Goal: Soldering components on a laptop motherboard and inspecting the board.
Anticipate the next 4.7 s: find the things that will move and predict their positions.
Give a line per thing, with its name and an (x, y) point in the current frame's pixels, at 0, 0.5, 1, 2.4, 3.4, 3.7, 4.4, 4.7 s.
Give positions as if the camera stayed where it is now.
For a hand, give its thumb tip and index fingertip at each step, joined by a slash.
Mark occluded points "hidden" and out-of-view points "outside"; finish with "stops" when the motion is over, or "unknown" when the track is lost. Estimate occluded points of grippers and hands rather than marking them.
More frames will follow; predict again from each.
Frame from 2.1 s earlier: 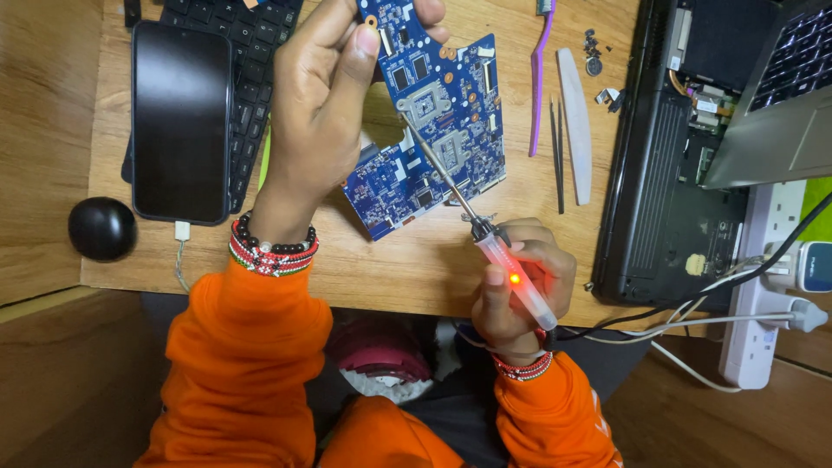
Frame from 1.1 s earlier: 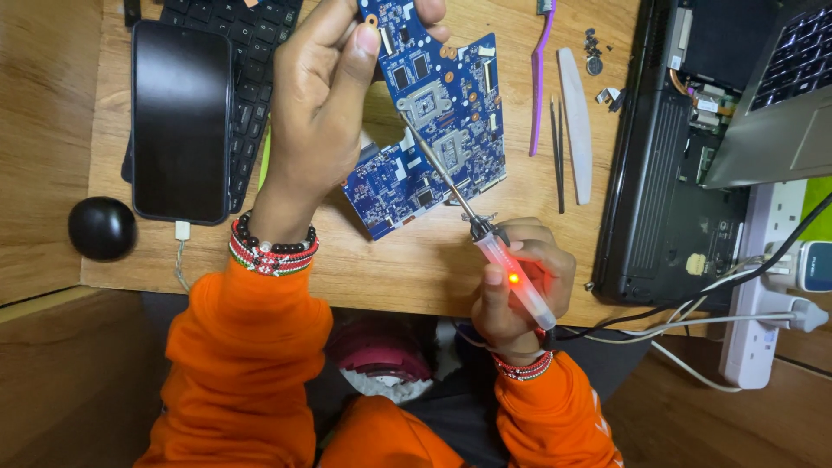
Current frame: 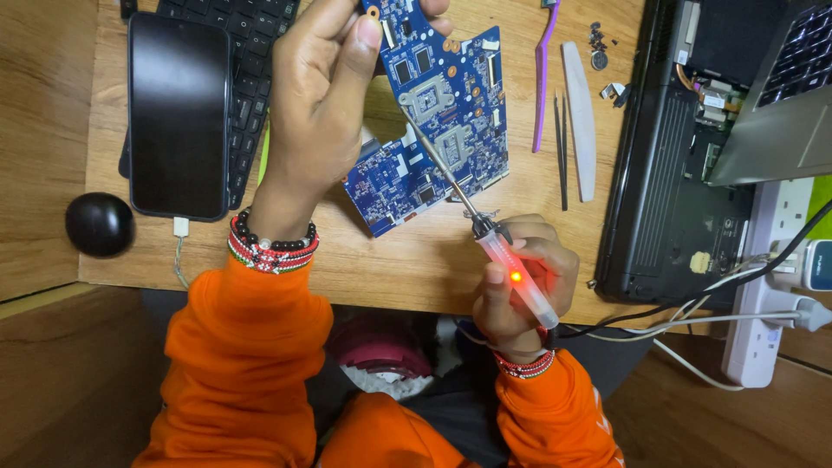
left hand: (379, 20)/(422, 2) (378, 23)/(420, 16) (378, 21)/(414, 26) (370, 13)/(422, 2) stops

